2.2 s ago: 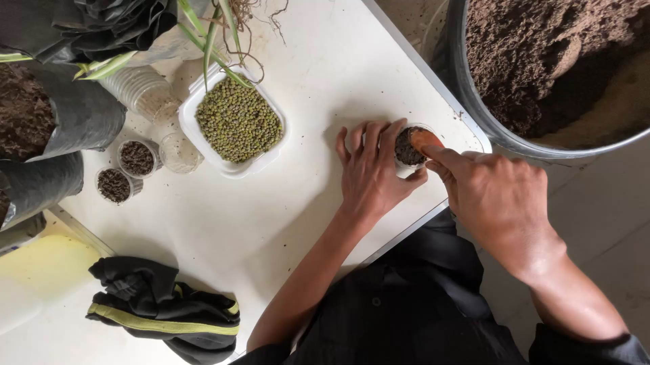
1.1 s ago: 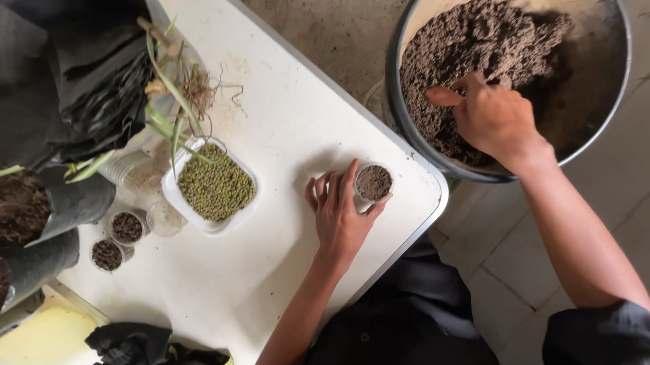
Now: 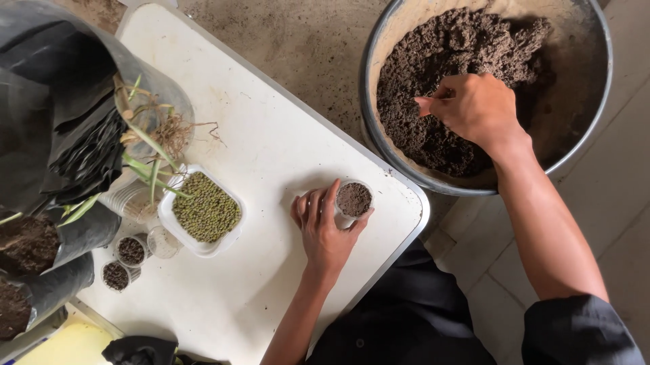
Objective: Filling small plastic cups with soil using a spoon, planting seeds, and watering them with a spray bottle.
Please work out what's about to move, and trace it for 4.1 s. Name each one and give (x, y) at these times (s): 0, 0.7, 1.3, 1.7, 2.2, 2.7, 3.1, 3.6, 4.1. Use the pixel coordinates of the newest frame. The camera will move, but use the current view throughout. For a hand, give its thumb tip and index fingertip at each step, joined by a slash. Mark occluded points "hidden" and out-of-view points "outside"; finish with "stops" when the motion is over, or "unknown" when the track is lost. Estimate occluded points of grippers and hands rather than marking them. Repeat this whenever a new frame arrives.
orange plastic spoon: (426, 105) (366, 187) (368, 201) (364, 213) (362, 203) (365, 216) (366, 209) (355, 203) (359, 210)
right hand: (432, 104)/(437, 108) (377, 182)/(375, 180) (388, 197)/(388, 195) (395, 219)/(363, 203) (377, 223)/(364, 204) (382, 234)/(363, 216) (379, 229)/(383, 222) (365, 218)/(355, 201) (372, 223)/(361, 210)

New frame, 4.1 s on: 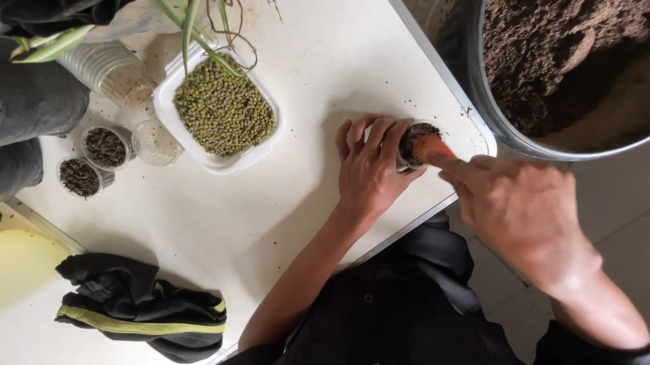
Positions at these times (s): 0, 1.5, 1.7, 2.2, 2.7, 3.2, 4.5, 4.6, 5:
orange plastic spoon: (435, 151) (425, 151) (429, 159) (428, 152) (431, 148) (435, 160) (420, 175) stops
small clear plastic cup of soil: (418, 146) (419, 145) (418, 145) (420, 148) (420, 153) (436, 176) stops
left hand: (422, 156)/(406, 123) (423, 153)/(407, 121) (425, 152)/(407, 124) (422, 157)/(408, 121) (419, 163)/(407, 126) (396, 119)/(416, 71) (427, 122)/(469, 72) (433, 114)/(482, 52) (441, 94)/(487, 46)
right hand: (451, 170)/(436, 152) (469, 154)/(422, 141) (480, 160)/(425, 150) (445, 159)/(421, 144) (445, 167)/(437, 153) (448, 182)/(444, 179) (431, 195)/(423, 196) stops

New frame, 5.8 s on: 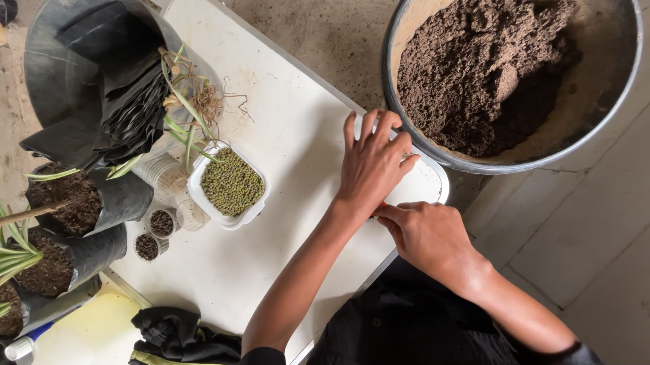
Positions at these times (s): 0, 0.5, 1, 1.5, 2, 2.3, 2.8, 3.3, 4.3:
orange plastic spoon: (380, 210) (373, 205) (371, 211) (376, 203) (452, 85) (434, 79) (434, 74) (434, 75) (413, 114)
small clear plastic cup of soil: (362, 202) (362, 202) (362, 202) (364, 202) (379, 169) (385, 164) (386, 162) (385, 162) (380, 166)
left hand: (414, 158)/(402, 155) (393, 117)/(377, 115) (352, 222)/(352, 160) (380, 220)/(364, 176) (400, 181)/(372, 142) (407, 178)/(373, 138) (401, 178)/(372, 135) (398, 179)/(370, 134) (398, 180)/(366, 135)
right hand: (385, 218)/(384, 220) (385, 218)/(385, 221) (385, 229)/(386, 228) (389, 221)/(390, 219) (471, 102)/(475, 90) (431, 73)/(452, 78) (449, 75)/(457, 79) (446, 74)/(452, 81) (442, 98)/(426, 103)

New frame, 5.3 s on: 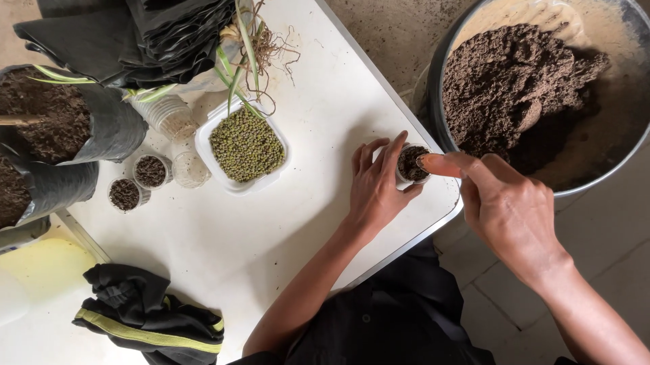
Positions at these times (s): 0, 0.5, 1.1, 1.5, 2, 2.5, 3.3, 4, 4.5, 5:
orange plastic spoon: (437, 164) (470, 140) (514, 134) (495, 146) (422, 164) (431, 164) (432, 162) (423, 161) stops
left hand: (417, 181)/(403, 134) (424, 187)/(406, 153) (427, 171)/(423, 172) (434, 147)/(412, 101) (408, 189)/(413, 137) (411, 187)/(415, 141) (410, 187)/(413, 142) (411, 184)/(412, 143) stops
right hand: (478, 176)/(440, 156) (502, 156)/(483, 143) (537, 149)/(527, 132) (493, 163)/(491, 144) (423, 179)/(432, 184) (435, 183)/(433, 181) (432, 182)/(430, 177) (431, 174)/(437, 182) (428, 174)/(433, 181) (429, 172)/(423, 169)

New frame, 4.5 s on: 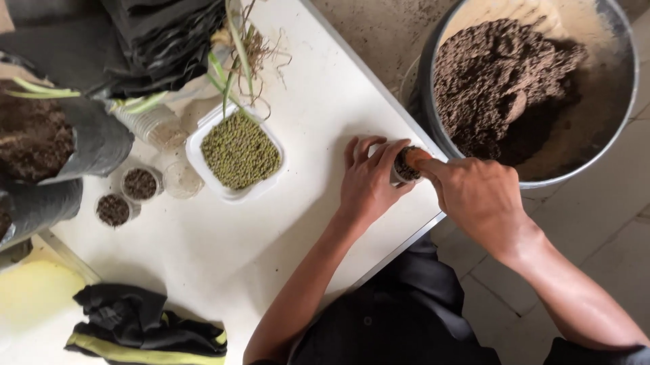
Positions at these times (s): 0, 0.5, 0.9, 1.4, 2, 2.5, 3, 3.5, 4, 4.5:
orange plastic spoon: (417, 158) (415, 160) (418, 159) (415, 158) (418, 159) (421, 171) (417, 169) (418, 167) (416, 174) (422, 164)
left hand: (409, 179)/(406, 141) (411, 179)/(404, 144) (413, 182)/(405, 142) (411, 185)/(404, 144) (410, 181)/(399, 148) (412, 194)/(406, 140) (410, 188)/(402, 144) (407, 189)/(404, 152) (418, 185)/(402, 140) (409, 187)/(399, 156)
right hand: (426, 170)/(430, 177) (426, 168)/(419, 165) (431, 165)/(414, 165) (420, 167)/(422, 163) (418, 169)/(459, 195) (422, 183)/(441, 191) (418, 180)/(435, 189) (420, 181)/(436, 182) (420, 188)/(425, 184) (423, 176)/(430, 173)

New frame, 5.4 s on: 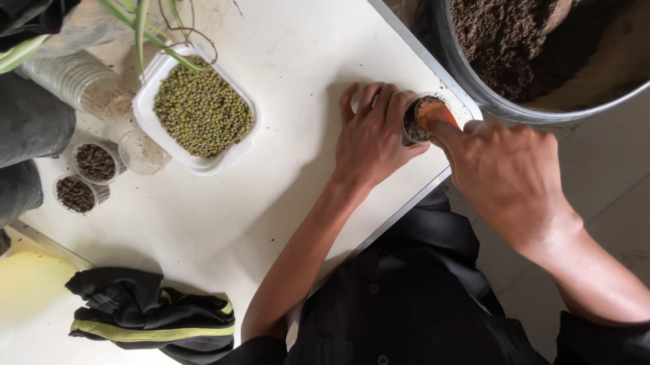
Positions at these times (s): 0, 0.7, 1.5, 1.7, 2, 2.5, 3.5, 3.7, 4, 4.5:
orange plastic spoon: (437, 117) (437, 118) (463, 99) (439, 114) (442, 111) (438, 110) (432, 116) (455, 90) outside (472, 11)
small clear plastic cup of soil: (422, 121) (422, 121) (424, 120) (420, 122) (421, 122) (421, 121) (421, 118) (423, 116) (420, 100) (418, 99)
left hand: (420, 142)/(408, 97) (426, 138)/(406, 100) (427, 137)/(405, 101) (423, 143)/(404, 101) (425, 139)/(403, 102) (423, 135)/(404, 102) (421, 136)/(405, 98) (425, 136)/(410, 89) (415, 124)/(398, 61) (428, 117)/(404, 60)
right hand: (459, 129)/(449, 125) (443, 137)/(443, 127) (465, 116)/(461, 96) (444, 130)/(438, 119) (447, 131)/(449, 122) (439, 126)/(466, 134) (441, 131)/(435, 124) (470, 108)/(453, 96) (553, 14)/outside outside/(489, 17)

